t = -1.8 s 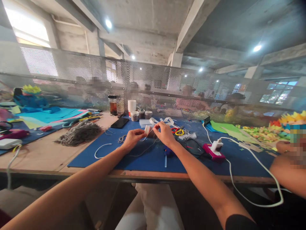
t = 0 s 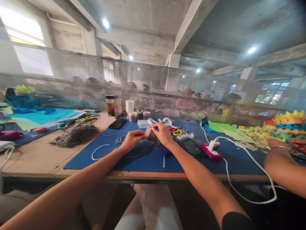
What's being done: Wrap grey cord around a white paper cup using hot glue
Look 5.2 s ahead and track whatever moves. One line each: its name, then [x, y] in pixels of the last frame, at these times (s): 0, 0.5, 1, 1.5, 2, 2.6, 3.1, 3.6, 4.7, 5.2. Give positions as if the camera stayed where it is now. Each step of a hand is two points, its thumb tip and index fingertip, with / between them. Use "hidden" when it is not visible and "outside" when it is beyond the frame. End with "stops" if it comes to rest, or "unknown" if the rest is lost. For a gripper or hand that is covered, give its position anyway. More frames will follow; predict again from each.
white paper cup wrapped with grey cord: [150, 134] [150, 134] [150, 135] [150, 132] [147, 129] [147, 129] [146, 129] [148, 134] stops
blue hot glue gun: [165, 152] [165, 152] [165, 152] [165, 152] [165, 152] [165, 152] [165, 152] [171, 146] [156, 139] [156, 140]
left hand: [147, 136]/[147, 136] [147, 137]/[147, 136] [147, 137]/[147, 136] [146, 135]/[146, 134] [141, 130]/[143, 129] [143, 131]/[142, 130] [142, 132]/[141, 131] [143, 137]/[142, 135] stops
right hand: [153, 128]/[153, 129] [153, 128]/[153, 129] [154, 128]/[154, 130] [154, 125]/[153, 125] [149, 136]/[150, 123] [156, 134]/[154, 129] [171, 151]/[170, 147] [172, 150]/[173, 143] [156, 145]/[159, 142] [157, 146]/[159, 143]

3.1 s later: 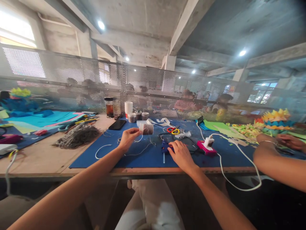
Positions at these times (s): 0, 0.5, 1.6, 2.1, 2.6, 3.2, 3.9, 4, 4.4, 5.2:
blue hot glue gun: [165, 148] [170, 143] [156, 137] stops
right hand: [170, 148]/[169, 145] [172, 147]/[172, 141] [157, 142]/[159, 140] stops

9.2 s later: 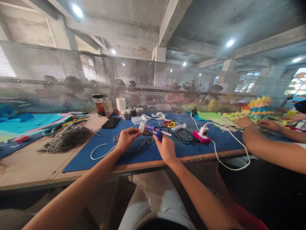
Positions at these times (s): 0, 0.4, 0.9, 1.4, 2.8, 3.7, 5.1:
white paper cup wrapped with grey cord: [146, 128] [145, 128] [144, 128] [143, 128] [140, 124] [143, 127] [144, 128]
blue hot glue gun: [155, 131] [155, 131] [155, 131] [166, 129] [163, 144] stops
left hand: [142, 133]/[141, 132] [142, 132]/[141, 132] [140, 131]/[139, 130] [140, 131]/[138, 130] [136, 128]/[135, 127] [139, 130]/[138, 129] [141, 131]/[140, 130]
right hand: [155, 136]/[159, 135] [155, 137]/[158, 135] [154, 137]/[157, 135] [170, 136]/[167, 132] [142, 130]/[145, 127] [145, 121]/[146, 121] [144, 120]/[145, 121]

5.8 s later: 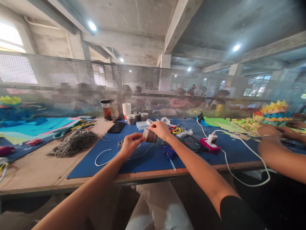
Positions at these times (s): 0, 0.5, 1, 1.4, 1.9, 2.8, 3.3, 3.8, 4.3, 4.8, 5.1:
white paper cup wrapped with grey cord: [150, 136] [148, 133] [148, 134] [145, 139] stops
blue hot glue gun: [169, 152] [169, 152] [169, 152] [169, 152] [169, 152] [169, 146] [158, 143] stops
left hand: [145, 138]/[145, 137] [144, 136]/[144, 135] [141, 138]/[142, 135] [138, 139]/[139, 139] [137, 140]/[139, 140] [138, 140]/[139, 139] [139, 141]/[140, 140] stops
right hand: [149, 128]/[151, 129] [151, 123]/[151, 126] [151, 140]/[151, 127] [150, 143]/[148, 131] [166, 142]/[163, 140] [175, 154]/[172, 146] [159, 150]/[158, 152] [156, 151]/[157, 151] stops

